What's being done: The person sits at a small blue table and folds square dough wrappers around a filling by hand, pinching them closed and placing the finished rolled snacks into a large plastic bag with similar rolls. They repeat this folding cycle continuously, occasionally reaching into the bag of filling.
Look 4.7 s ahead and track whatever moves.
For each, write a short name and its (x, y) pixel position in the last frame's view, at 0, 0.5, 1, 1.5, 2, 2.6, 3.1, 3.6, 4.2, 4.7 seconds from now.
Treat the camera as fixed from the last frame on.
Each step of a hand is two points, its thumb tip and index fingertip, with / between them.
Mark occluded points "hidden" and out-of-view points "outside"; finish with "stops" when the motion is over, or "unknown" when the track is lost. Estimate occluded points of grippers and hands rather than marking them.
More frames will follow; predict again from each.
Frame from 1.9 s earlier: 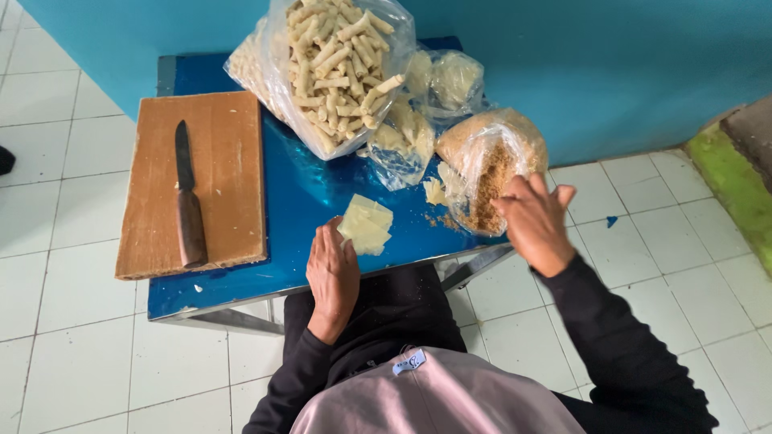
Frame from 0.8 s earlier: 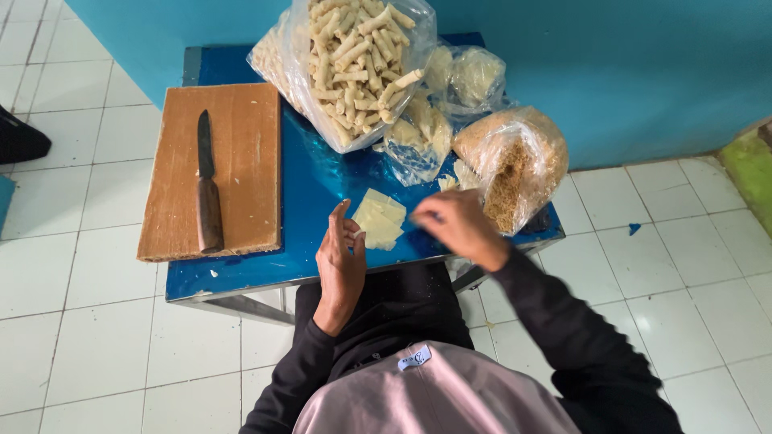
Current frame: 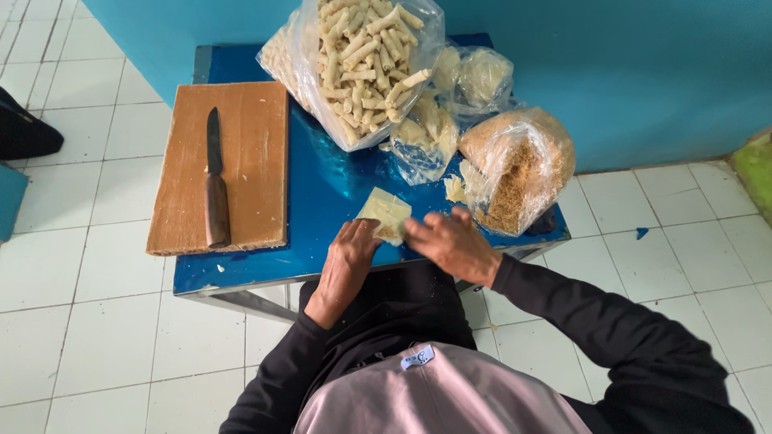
left hand: (378, 241)/(376, 222) (373, 236)/(378, 227) (383, 241)/(387, 234) (379, 231)/(382, 230) (379, 228)/(377, 224) (380, 223)/(379, 217) (375, 231)/(364, 215) (372, 233)/(358, 226) (372, 229)/(363, 233) (369, 230)/(364, 222)
right hand: (427, 240)/(415, 239) (413, 240)/(404, 226) (395, 234)/(394, 229) (390, 233)/(390, 227) (387, 229)/(391, 224) (402, 225)/(391, 212) (385, 212)/(377, 194) (402, 40)/(408, 38) (522, 214)/(508, 209) (503, 217)/(500, 213)

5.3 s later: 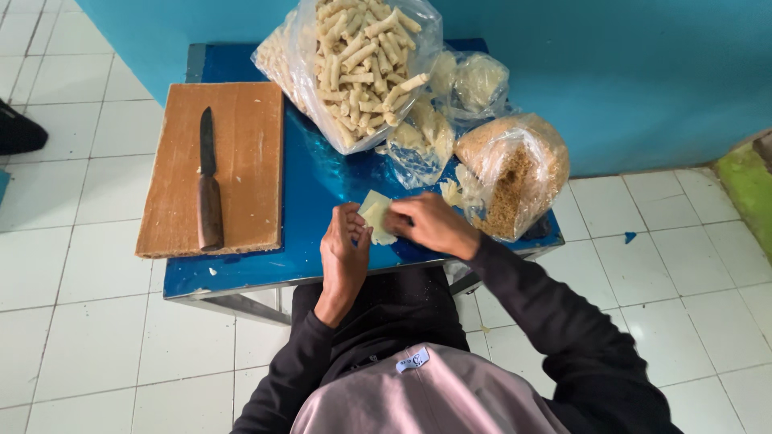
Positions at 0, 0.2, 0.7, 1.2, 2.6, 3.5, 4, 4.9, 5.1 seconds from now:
pale dough wrapper: (376, 213) (376, 211) (382, 216) (382, 213) (381, 232) (382, 245) (386, 235) (377, 221) (379, 216)
left hand: (369, 228)/(357, 208) (372, 233)/(361, 209) (376, 239)/(373, 222) (369, 238)/(370, 222) (375, 249)/(380, 236) (383, 254)/(381, 244) (379, 242)/(382, 238) (362, 225)/(360, 214) (362, 227)/(356, 217)
right hand: (386, 227)/(391, 221) (382, 228)/(378, 224) (439, 218)/(396, 216) (424, 242)/(405, 229) (401, 262)/(395, 238) (390, 248)/(391, 241) (389, 242)/(389, 235) (407, 235)/(386, 219) (406, 220)/(383, 205)

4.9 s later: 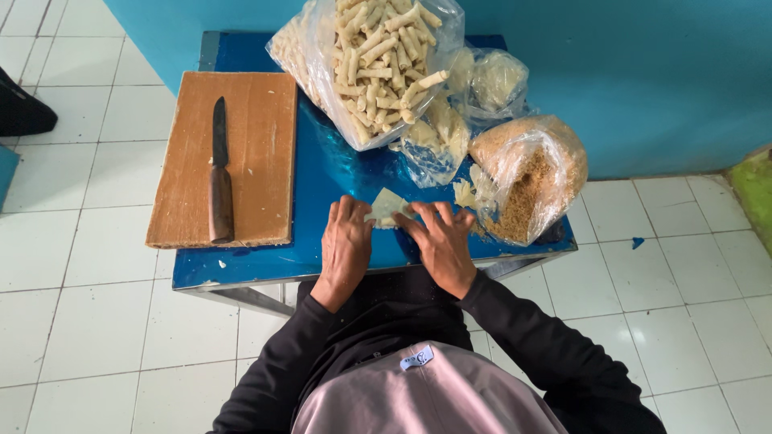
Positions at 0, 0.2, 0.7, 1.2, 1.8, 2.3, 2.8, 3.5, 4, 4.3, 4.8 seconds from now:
pale dough wrapper: (386, 218) (389, 213) (405, 213) (397, 167) hidden hidden hidden hidden hidden hidden hidden
left hand: (371, 222)/(369, 211) (371, 223)/(365, 213) (374, 219)/(371, 202) (407, 177)/(388, 166) (364, 169)/(344, 153) (366, 218)/(358, 215) (372, 216)/(366, 213) (386, 230)/(382, 209) (389, 228)/(391, 204) (390, 230)/(388, 209) (390, 230)/(389, 211)
right hand: (416, 234)/(395, 216) (415, 218)/(392, 202) (418, 216)/(413, 181) (471, 194)/(471, 163) (513, 215)/(499, 210) (505, 219)/(502, 219) (386, 212)/(391, 213) (440, 237)/(407, 216) (416, 212)/(420, 209) (412, 212)/(401, 206) (408, 212)/(415, 206)

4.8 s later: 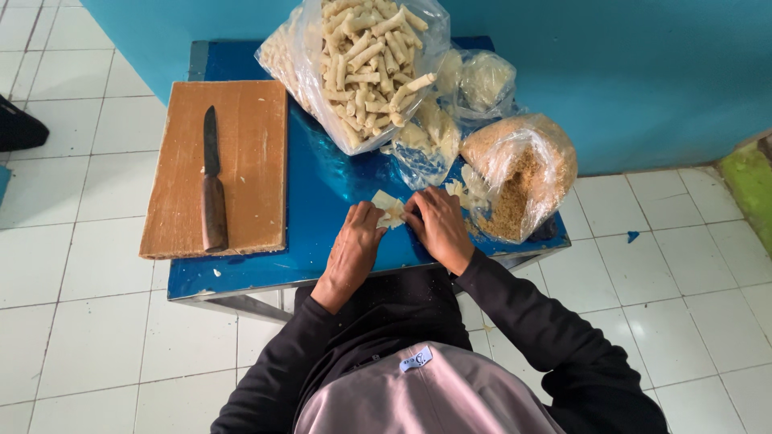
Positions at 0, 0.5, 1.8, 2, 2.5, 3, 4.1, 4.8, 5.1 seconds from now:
pale dough wrapper: (388, 210) (386, 211) (385, 209) (383, 211) (384, 209) (383, 205) (360, 176) hidden hidden
left hand: (385, 233)/(383, 214) (387, 234)/(383, 213) (385, 221)/(381, 218) (383, 221)/(378, 214) (381, 215)/(379, 208) (379, 210)/(380, 199) (350, 205)/(347, 196) (413, 217)/(409, 213) (422, 209)/(427, 192)
right hand: (403, 214)/(409, 208) (405, 212)/(398, 205) (390, 226)/(390, 214) (390, 222)/(391, 215) (389, 215)/(392, 209) (394, 205)/(393, 199) (378, 180)/(378, 176) (478, 196)/(469, 185) (452, 205)/(457, 203)

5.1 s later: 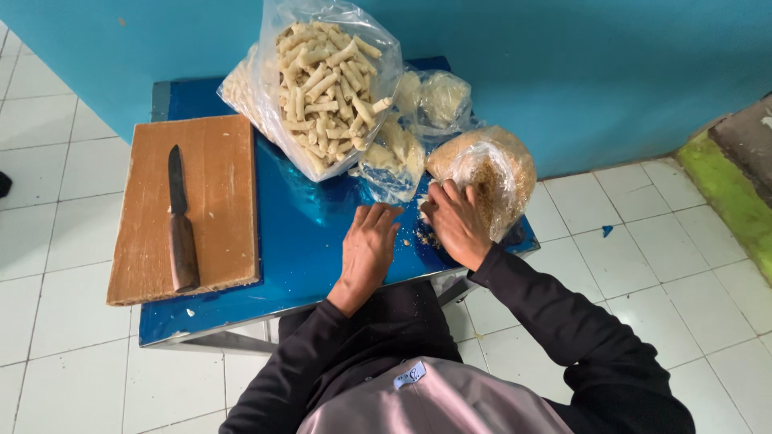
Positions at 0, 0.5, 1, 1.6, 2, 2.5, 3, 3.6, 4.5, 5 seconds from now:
small clear plastic bag of wrappers: (437, 101) (437, 101) (436, 107) (432, 99) (437, 75) (439, 97) (440, 103) (436, 97) (444, 101) (446, 102)
thick stack of yellowish dough wrappers: hidden hidden hidden hidden (411, 96) (413, 100) (415, 105) (418, 86) (352, 216) (352, 222)
left hand: (397, 226)/(400, 209) (386, 230)/(390, 210) (375, 237)/(375, 218) (375, 238)/(376, 218) (375, 238)/(374, 219) (374, 238)/(373, 219) (376, 240)/(375, 223) (377, 238)/(376, 220) (348, 220)/(354, 204) (352, 234)/(343, 207)
right hand: (428, 219)/(432, 216) (437, 131)/(430, 136) (394, 103)/(391, 106) (442, 80)/(433, 72) (494, 50)/(488, 29) (402, 96)/(408, 84) (406, 91)/(414, 83) (412, 71)/(420, 63) (407, 133)/(382, 109) (399, 125)/(386, 104)

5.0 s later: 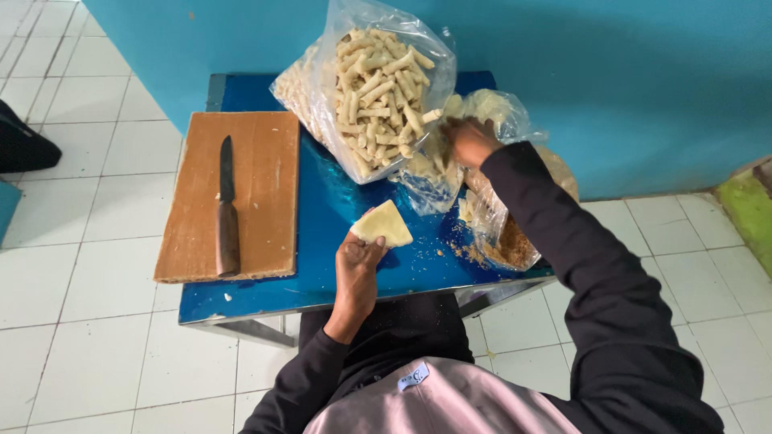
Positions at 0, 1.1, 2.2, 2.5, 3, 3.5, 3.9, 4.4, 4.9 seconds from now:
thick stack of yellowish dough wrappers: (382, 225) (370, 253) (335, 245) stops
thin bunch of pale dough wrappers: hidden (379, 256) (397, 239) (391, 244) (387, 258) (386, 263) (386, 263) (378, 257) (383, 269)
left hand: (382, 237)/(375, 210) (371, 259)/(375, 248) (344, 253)/(320, 230) (395, 258)/(386, 247) (380, 261)/(386, 254) (384, 265)/(385, 266) (382, 266)/(377, 261) (387, 269)/(378, 264) (376, 266)/(377, 265)
right hand: (437, 135)/(427, 113) (390, 250)/(384, 255) (418, 233)/(415, 237) (405, 252)/(399, 242) (399, 254)/(393, 248) (398, 264)/(398, 242) (398, 265)/(397, 254) (393, 269)/(399, 260) (402, 263)/(399, 263)

